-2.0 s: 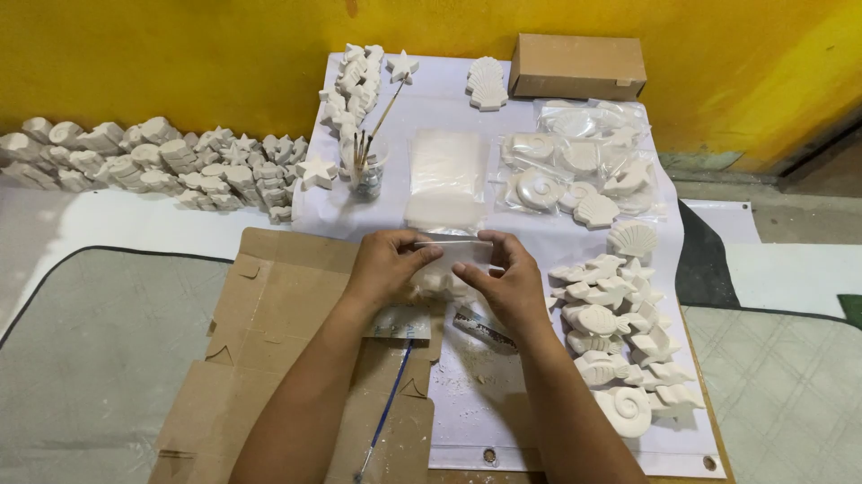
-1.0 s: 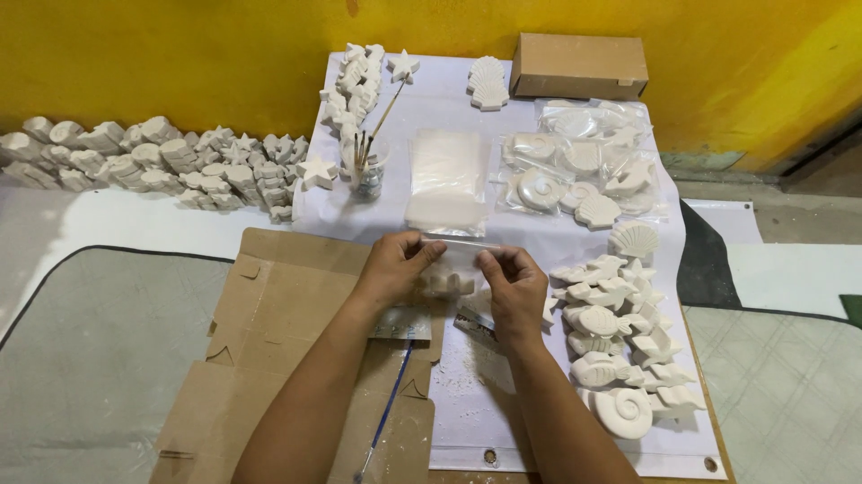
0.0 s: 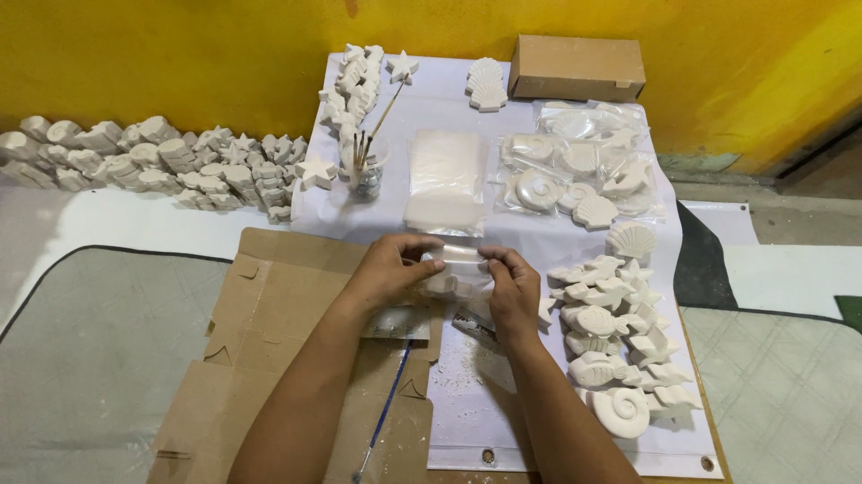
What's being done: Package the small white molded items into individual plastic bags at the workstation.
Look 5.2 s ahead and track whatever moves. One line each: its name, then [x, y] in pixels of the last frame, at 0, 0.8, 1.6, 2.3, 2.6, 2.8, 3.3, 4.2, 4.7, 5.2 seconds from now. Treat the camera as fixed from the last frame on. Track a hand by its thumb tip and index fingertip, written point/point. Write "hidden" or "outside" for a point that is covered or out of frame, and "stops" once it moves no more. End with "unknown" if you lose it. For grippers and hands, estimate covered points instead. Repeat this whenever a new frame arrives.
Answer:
left hand: [445, 266]/[445, 245] [435, 273]/[437, 258] [434, 251]/[433, 249] [445, 262]/[447, 253] [442, 270]/[441, 255] [439, 270]/[436, 252] [438, 287]/[435, 279] [457, 271]/[451, 264] [462, 259]/[456, 266] [450, 242]/[451, 251]
right hand: [492, 264]/[478, 248] [468, 278]/[476, 262] [477, 261]/[474, 259] [472, 263]/[473, 256] [468, 269]/[473, 253] [467, 273]/[471, 256] [468, 267]/[473, 260] [470, 267]/[467, 278] [481, 252]/[476, 267] [468, 253]/[466, 260]

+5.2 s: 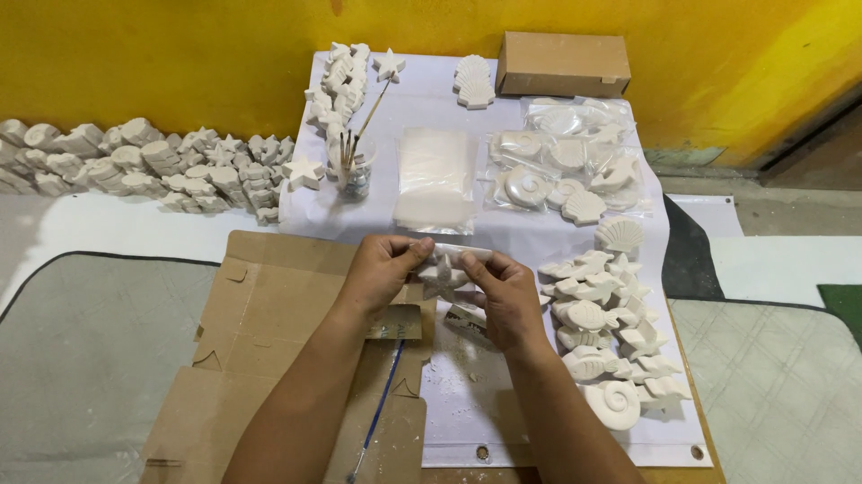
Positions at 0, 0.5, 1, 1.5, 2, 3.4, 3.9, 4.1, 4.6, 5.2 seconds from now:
white starfish in clear plastic bag: [443, 277] [467, 286] [525, 213] [558, 173] [559, 167] [571, 175] stops
clear plastic bag: hidden hidden hidden hidden hidden [436, 178] [435, 183] [435, 190] [432, 220] [440, 248]
left hand: [439, 239]/[440, 248] [448, 246]/[445, 257] [433, 232]/[433, 241] [431, 236]/[431, 240] [434, 236]/[430, 239] [399, 227]/[395, 221] [409, 233]/[398, 222] [419, 238]/[388, 194] [447, 248]/[445, 246] [446, 249]/[441, 254]
right hand: [458, 250]/[455, 257] [496, 254]/[487, 260] [544, 176]/[540, 185] [580, 139]/[583, 145] [585, 150]/[596, 157] [447, 221]/[445, 216] [442, 206]/[449, 211] [445, 206]/[449, 203] [458, 261]/[454, 208] [458, 235]/[472, 238]

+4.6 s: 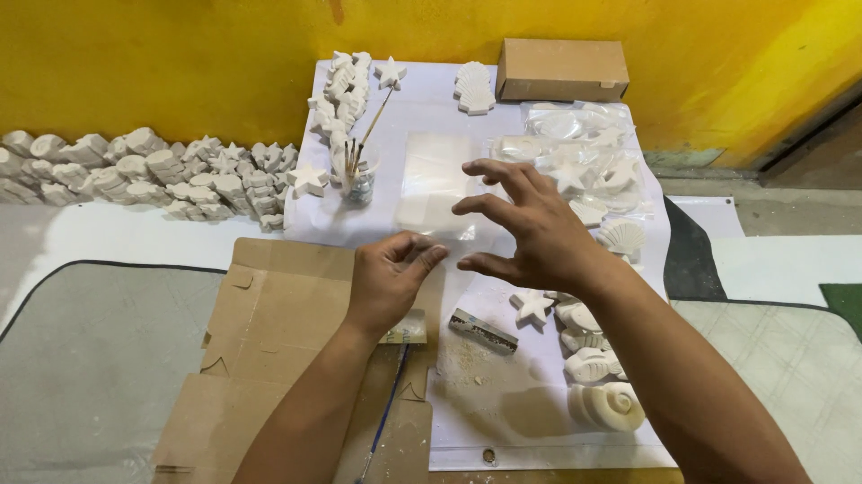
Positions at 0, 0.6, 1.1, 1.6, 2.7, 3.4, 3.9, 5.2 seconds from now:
clear plastic bag: [434, 222] [442, 249] [452, 272] [436, 270] [469, 292] [477, 290] [479, 287] [475, 280]
white molded fish: [571, 260] [571, 260] [571, 260] [588, 278] [589, 245] [537, 245] [543, 230] [553, 213]
left hand: [449, 249]/[447, 247] [447, 250]/[443, 255] [453, 267]/[458, 267] [445, 262]/[444, 264] [487, 294]/[483, 294] [487, 296]/[485, 292] [487, 297]/[482, 289] [483, 278]/[480, 272]
right hand: [460, 261]/[455, 209] [460, 236]/[474, 239] [519, 199]/[518, 176] [579, 306]/[581, 288] [584, 244]/[583, 223] [523, 247]/[522, 219] [534, 239]/[538, 207] [539, 208]/[551, 183]

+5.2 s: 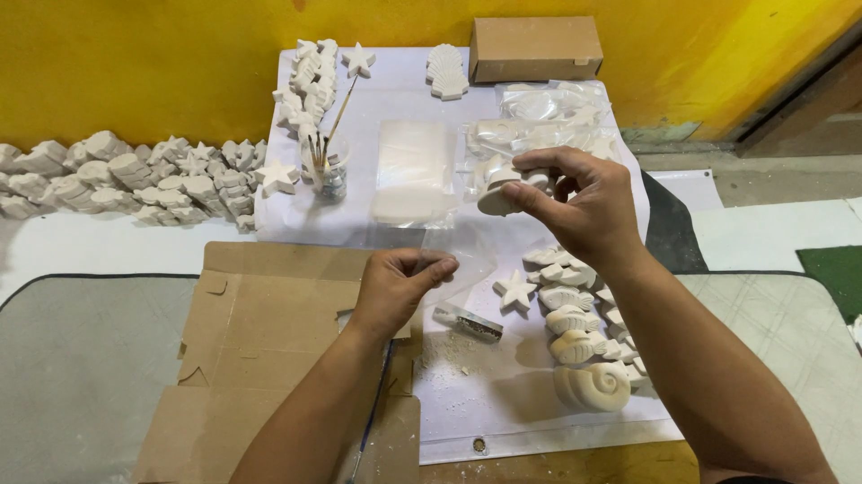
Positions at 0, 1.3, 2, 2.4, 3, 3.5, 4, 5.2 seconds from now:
clear plastic bag: [451, 266] [451, 271] [450, 270] [449, 269] [450, 269] [450, 269] [453, 276] [454, 290]
white molded fish: [513, 192] [488, 219] [504, 199] [510, 206] [511, 208] [503, 213] [500, 226] [457, 245]
left hand: [458, 263]/[455, 257] [443, 241]/[464, 262] [445, 249]/[450, 249] [442, 245]/[447, 246] [445, 249]/[448, 248] [447, 249]/[452, 250] [441, 243]/[455, 252] [445, 253]/[449, 242]
right hand: [508, 188]/[519, 163] [487, 228]/[491, 198] [505, 206]/[517, 174] [507, 207]/[520, 177] [513, 188]/[516, 182] [497, 209]/[504, 187] [497, 222]/[500, 199] [462, 224]/[471, 220]

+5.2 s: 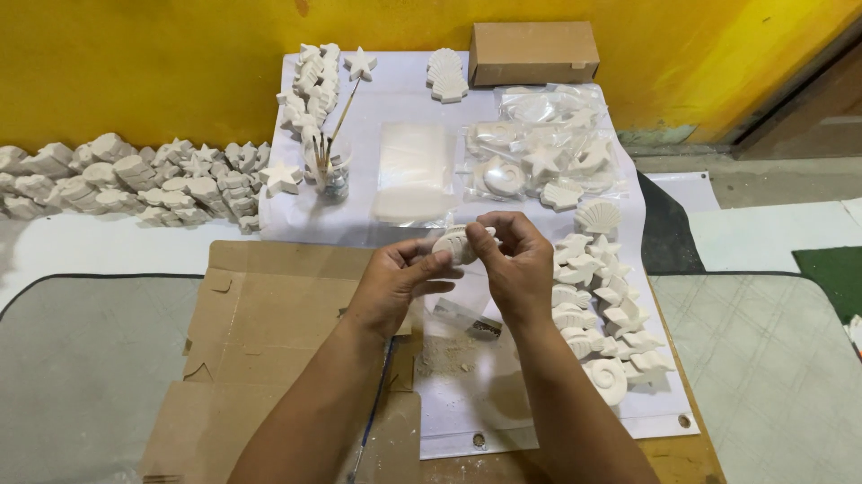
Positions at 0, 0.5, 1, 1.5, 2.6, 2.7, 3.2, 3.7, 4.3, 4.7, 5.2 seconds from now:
clear plastic bag: [458, 289] [444, 312] [442, 327] [441, 349] [448, 337] [449, 337] [448, 340] [449, 337] stops
white molded fish: [462, 245] [453, 262] [437, 274] [436, 284] [444, 288] [445, 287] [442, 288] [437, 292] stops
left hand: [450, 252]/[453, 242] [443, 258]/[444, 255] [429, 279]/[414, 250] [433, 290]/[425, 262] [451, 298]/[445, 269] [444, 293]/[442, 272] [437, 286]/[441, 272] [440, 291]/[440, 276] [442, 289]/[439, 272] [450, 296]/[447, 279] [447, 292]/[438, 277]
right hand: [466, 225]/[475, 221] [475, 276]/[484, 235] [448, 294]/[466, 257] [459, 292]/[455, 274] [467, 287]/[469, 267] [471, 283]/[467, 267] [444, 304]/[452, 271] [454, 301]/[456, 278] [454, 305]/[453, 288] [466, 303]/[461, 298] [456, 311]/[458, 307]

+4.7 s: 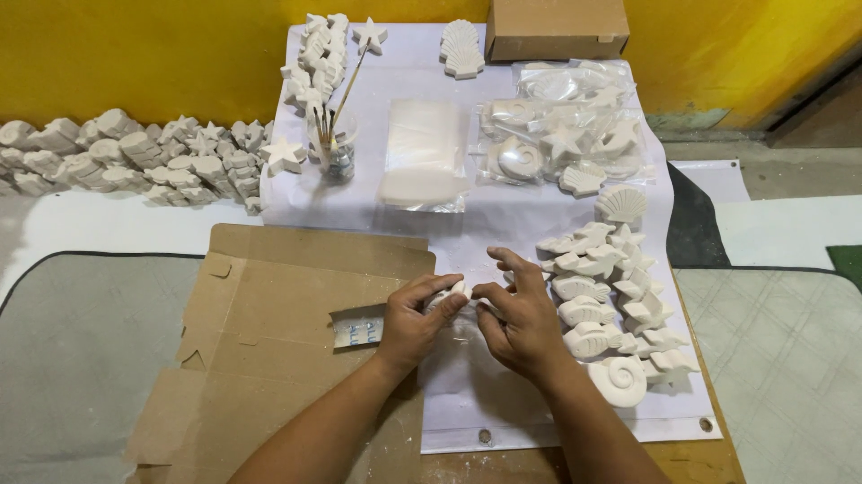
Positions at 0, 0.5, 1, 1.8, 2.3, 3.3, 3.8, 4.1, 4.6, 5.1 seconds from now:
clear plastic bag: [458, 339] [459, 334] [465, 332] [470, 334] [468, 334] [472, 326] [477, 314] [481, 303] [469, 284] [460, 294]
white molded fish: [448, 294] [445, 295] [455, 296] [467, 307] [464, 307] [463, 288] [472, 294] [481, 306] [465, 287] [458, 308]
left hand: [464, 296]/[460, 277] [461, 292]/[451, 275] [459, 291]/[462, 283] [466, 301]/[465, 279] [462, 299]/[455, 273] [470, 295]/[467, 276] [477, 304]/[474, 277] [483, 309]/[481, 289] [461, 286]/[457, 269] [444, 265]/[455, 271]
right hand: [480, 304]/[476, 299] [470, 312]/[472, 308] [484, 295]/[485, 305] [494, 287]/[492, 296] [459, 313]/[464, 296] [483, 290]/[499, 290] [490, 278]/[494, 278] [501, 275]/[502, 277] [458, 307]/[469, 282] [449, 326]/[464, 324]

